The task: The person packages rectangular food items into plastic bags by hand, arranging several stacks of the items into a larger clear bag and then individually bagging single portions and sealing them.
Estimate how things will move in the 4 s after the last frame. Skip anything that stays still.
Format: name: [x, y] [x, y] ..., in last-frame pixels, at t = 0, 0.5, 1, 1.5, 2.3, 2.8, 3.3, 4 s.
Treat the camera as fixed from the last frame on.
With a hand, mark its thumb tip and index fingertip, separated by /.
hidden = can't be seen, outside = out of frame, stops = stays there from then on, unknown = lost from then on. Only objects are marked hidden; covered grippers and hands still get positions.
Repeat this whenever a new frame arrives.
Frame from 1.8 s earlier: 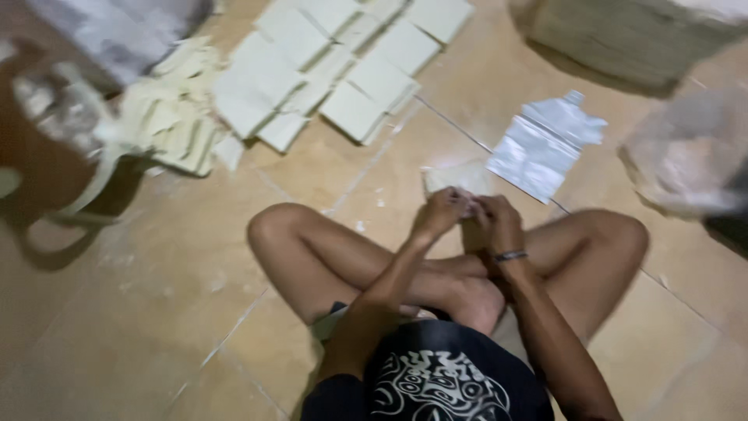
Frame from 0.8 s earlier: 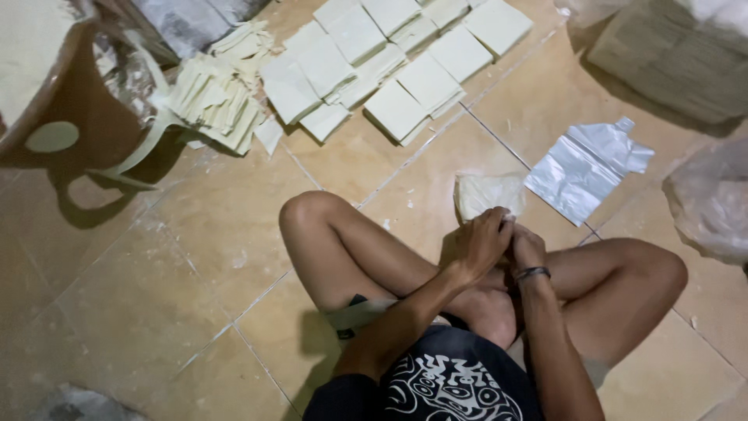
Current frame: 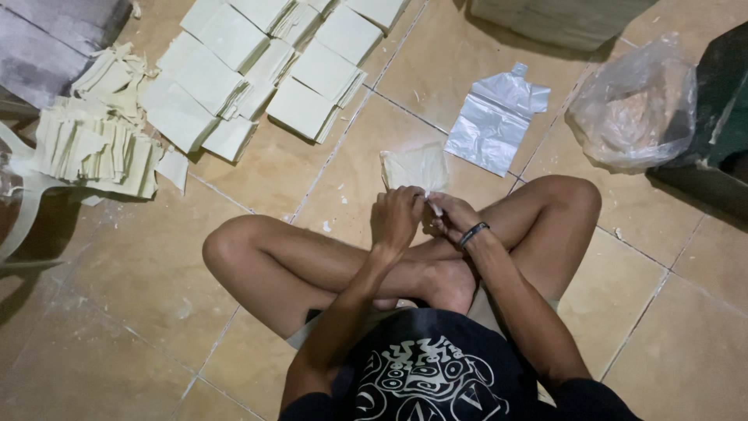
bagged portion of dough sheets: [415, 171] [416, 167] [417, 170] [414, 175] [386, 176] [449, 133] [526, 128] [524, 120]
stack of flat plastic bags: [496, 120] [496, 120] [496, 120] [496, 120] [496, 120] [496, 120] [483, 107] [437, 131]
left hand: [423, 203]/[423, 200] [426, 203]/[419, 203] [419, 205]/[407, 200] [409, 174]/[391, 181] [387, 158]/[367, 162] [385, 166]/[374, 163] [464, 165]/[471, 145] [404, 174]/[404, 172]
right hand: [430, 204]/[427, 204] [430, 205]/[430, 200] [443, 200]/[447, 198] [408, 176]/[428, 176] [378, 180]/[394, 167] [456, 134]/[466, 132] [537, 123]/[537, 132] [526, 130]/[524, 142]

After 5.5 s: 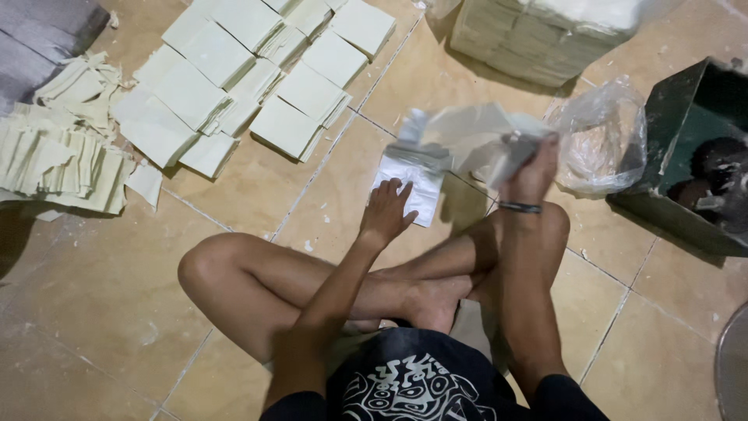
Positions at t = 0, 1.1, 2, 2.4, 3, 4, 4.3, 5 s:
stack of flat plastic bags: [411, 179] [454, 164] stops
clear plastic bag: [473, 138] [438, 193] [422, 207] [425, 211] [429, 202] [409, 174] [310, 147] [401, 226]
clear plastic bag: [483, 140] [457, 192] [430, 206] [433, 211] [442, 201] [454, 175] [479, 158] [505, 162]
left hand: [417, 220]/[411, 191] [404, 161]/[441, 175] [434, 197]/[420, 210] [424, 191]/[426, 210] [421, 192]/[416, 190] [364, 180]/[367, 174] [316, 172]/[325, 167] [414, 191]/[409, 187]
right hand: [547, 134]/[526, 136] [493, 172]/[481, 182] [431, 198]/[432, 190] [438, 202]/[447, 211] [458, 210]/[463, 212] [493, 184]/[493, 191] [505, 181]/[501, 186] [401, 223]/[414, 183]

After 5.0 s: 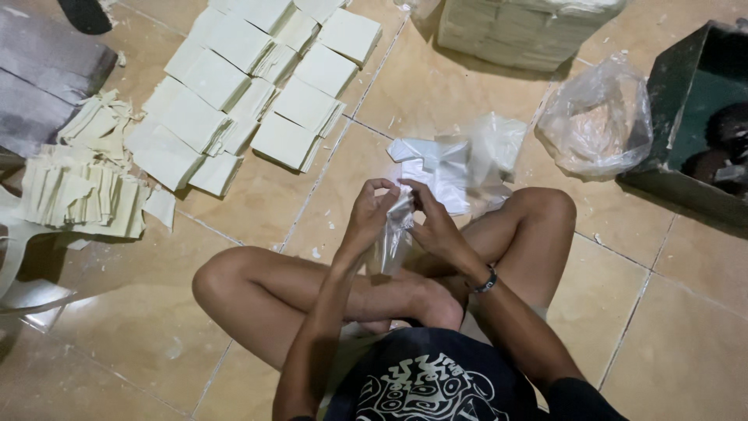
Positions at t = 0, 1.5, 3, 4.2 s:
clear plastic bag: [394, 229] [405, 228] [428, 197] [425, 220]
left hand: [401, 195]/[397, 191] [404, 207]/[406, 210] [426, 217]/[422, 207] [419, 228]/[417, 214]
right hand: [395, 226]/[404, 187] [418, 201]/[415, 212] [439, 198]/[457, 170] [428, 219]/[433, 216]

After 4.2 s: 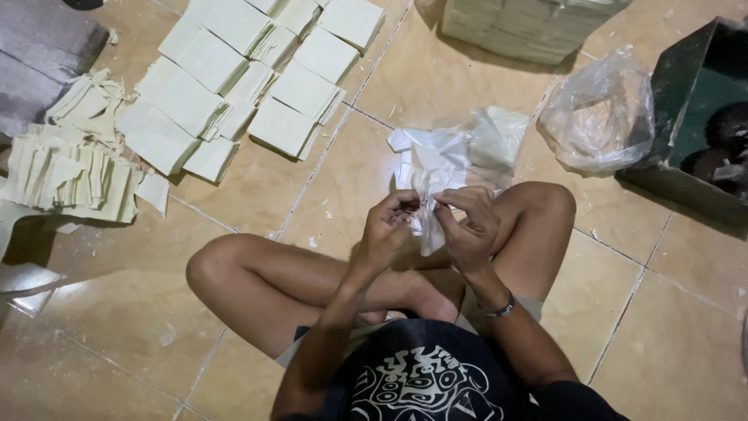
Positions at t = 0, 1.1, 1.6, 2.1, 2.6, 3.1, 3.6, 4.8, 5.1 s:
clear plastic bag: [429, 208] [416, 201] [415, 206] [412, 204] [418, 211] [423, 223] [427, 215] [434, 221] [434, 248]
left hand: [423, 217]/[421, 202] [412, 208]/[414, 203] [413, 214]/[412, 196] [402, 214]/[400, 194] [414, 212]/[419, 188] [424, 210]/[424, 208] [418, 203]/[415, 197] [424, 216]/[412, 188] [437, 219]/[427, 236]
right hand: [433, 207]/[438, 204] [431, 203]/[437, 202] [426, 206]/[426, 204] [434, 203]/[431, 205] [422, 207]/[422, 207] [437, 204]/[433, 214] [430, 216]/[444, 215] [461, 198]/[450, 227] [481, 189]/[455, 231]

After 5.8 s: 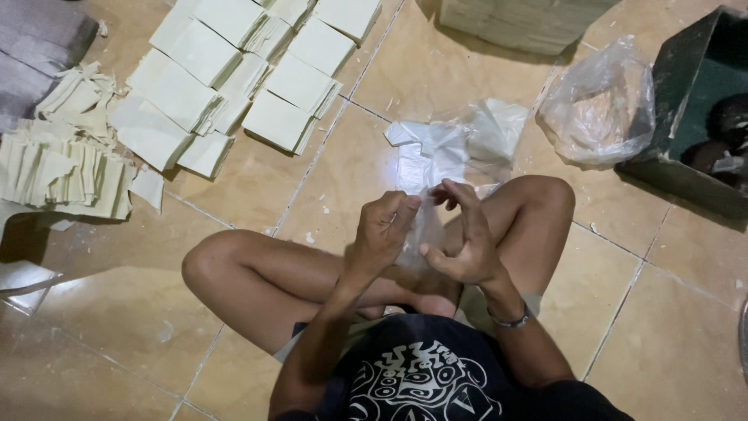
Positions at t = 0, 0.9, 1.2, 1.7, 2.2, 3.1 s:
clear plastic bag: [421, 232] [433, 243] [432, 243] [423, 238] [416, 232] [427, 206]
left hand: [418, 205]/[410, 235] [438, 236]/[438, 237] [431, 214]/[421, 243] [431, 211]/[423, 229] [410, 202]/[409, 242] [421, 208]/[414, 214]
right hand: [416, 250]/[447, 191] [455, 184]/[452, 202] [452, 214]/[458, 210] [429, 213]/[432, 210] [429, 218]/[433, 228] [435, 212]/[442, 202]

